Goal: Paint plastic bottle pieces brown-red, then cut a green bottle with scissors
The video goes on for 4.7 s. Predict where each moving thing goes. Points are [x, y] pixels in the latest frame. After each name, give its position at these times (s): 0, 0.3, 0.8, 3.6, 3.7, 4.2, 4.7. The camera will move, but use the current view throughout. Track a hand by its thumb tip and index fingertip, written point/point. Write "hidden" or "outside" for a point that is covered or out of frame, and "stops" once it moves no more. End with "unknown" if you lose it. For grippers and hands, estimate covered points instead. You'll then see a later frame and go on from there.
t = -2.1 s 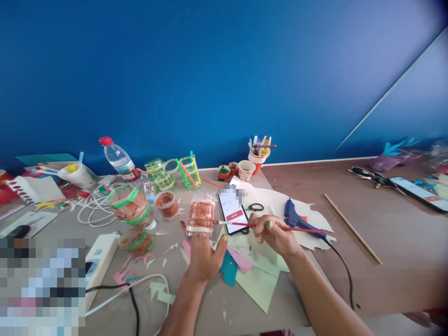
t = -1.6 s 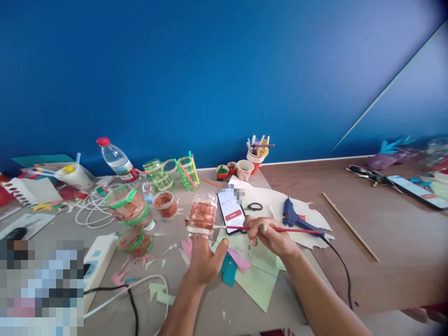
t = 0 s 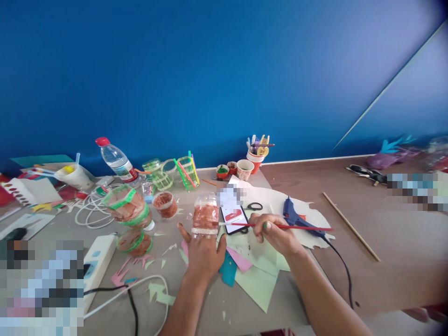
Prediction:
brown-painted plastic bottle bottom: [206, 216] [222, 227] [235, 231] [201, 214] stops
left hand: [222, 234]/[219, 224] [234, 251]/[237, 227] [241, 262]/[248, 232] [220, 234]/[211, 211] [223, 235]/[214, 212] stops
right hand: [265, 222]/[256, 233] [266, 217]/[251, 202] [257, 220]/[246, 205] [264, 225]/[254, 238] [262, 227]/[251, 239] [263, 226]/[253, 238] [267, 222]/[256, 233]

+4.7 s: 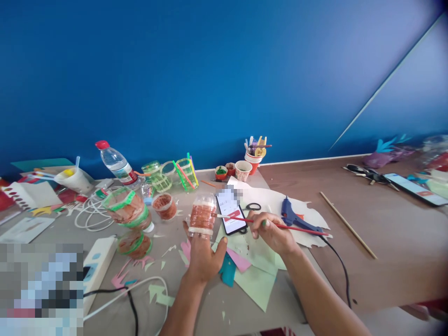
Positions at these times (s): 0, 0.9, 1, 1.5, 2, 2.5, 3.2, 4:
red paintbrush: [272, 224] [275, 221] [275, 224] [275, 223] [272, 225] [268, 223] [269, 219] [266, 217]
right hand: [265, 221]/[254, 233] [267, 216]/[258, 227] [265, 218]/[256, 227] [264, 218]/[254, 227] [260, 224]/[252, 223] [254, 220]/[247, 222] [260, 217]/[253, 217] [262, 212]/[250, 215]

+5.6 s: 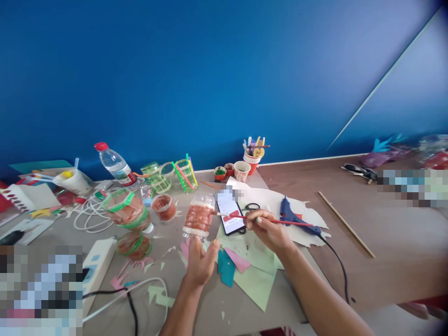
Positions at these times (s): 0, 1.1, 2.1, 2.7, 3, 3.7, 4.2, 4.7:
red paintbrush: [267, 220] [264, 229] [267, 226] [266, 227] [268, 227] [268, 225] [266, 226] [270, 223]
right hand: [256, 220]/[249, 219] [249, 232]/[242, 234] [254, 229]/[246, 232] [253, 230]/[245, 232] [253, 229]/[245, 232] [257, 228]/[249, 231] [253, 228]/[245, 229] [262, 223]/[253, 225]

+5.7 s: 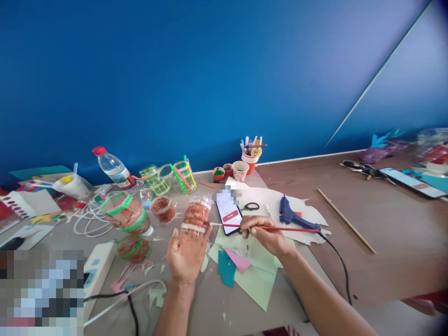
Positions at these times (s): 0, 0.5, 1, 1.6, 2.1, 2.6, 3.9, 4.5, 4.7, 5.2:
brown-painted plastic bottle bottom: [197, 215] [198, 215] [200, 215] [199, 215] [202, 216] stops
red paintbrush: [263, 228] [259, 226] [260, 226] [261, 224] [261, 224] [267, 219] [262, 215] stops
left hand: [174, 225]/[188, 215] [177, 225]/[191, 214] [178, 224]/[193, 214] [178, 225]/[193, 214] [180, 224]/[195, 213] [188, 224]/[198, 214] [196, 228]/[202, 214] [197, 228]/[202, 215] [200, 230]/[202, 217] [208, 234]/[204, 219]
right hand: [251, 230]/[242, 231] [249, 227]/[238, 225] [247, 226]/[237, 226] [247, 224]/[239, 225] [249, 223]/[241, 223] [252, 219]/[246, 219] [253, 212]/[243, 214] [258, 212]/[247, 214] stops

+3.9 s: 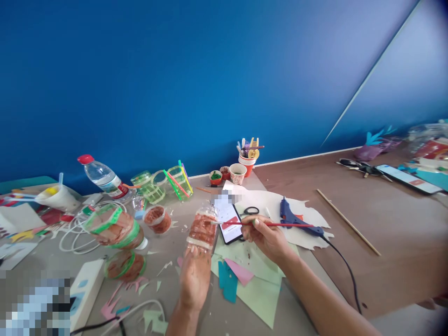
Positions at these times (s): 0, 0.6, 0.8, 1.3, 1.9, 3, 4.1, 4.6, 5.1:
red paintbrush: [264, 224] [264, 225] [266, 224] [263, 224] [264, 224] [262, 227] [267, 225] [275, 219] [282, 222]
left hand: [194, 242]/[199, 225] [194, 242]/[199, 226] [198, 244]/[199, 228] [207, 248]/[202, 229] [225, 254]/[215, 235] [222, 249]/[210, 225] [224, 249]/[219, 231] [223, 249]/[215, 233] unknown
right hand: [254, 220]/[243, 223] [259, 221]/[247, 223] [257, 221]/[249, 223] [255, 221]/[248, 223] [257, 221]/[250, 223] [256, 227]/[247, 226] [257, 222]/[251, 225] [269, 213]/[255, 210] [270, 213]/[254, 213]

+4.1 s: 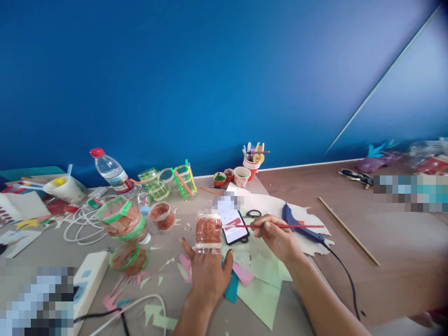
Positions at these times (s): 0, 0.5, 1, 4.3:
brown-painted plastic bottle bottom: [209, 231] [206, 230] hidden [156, 200]
red paintbrush: [272, 226] [280, 221] [286, 224] [293, 223]
right hand: [262, 223]/[255, 225] [274, 215]/[260, 211] stops

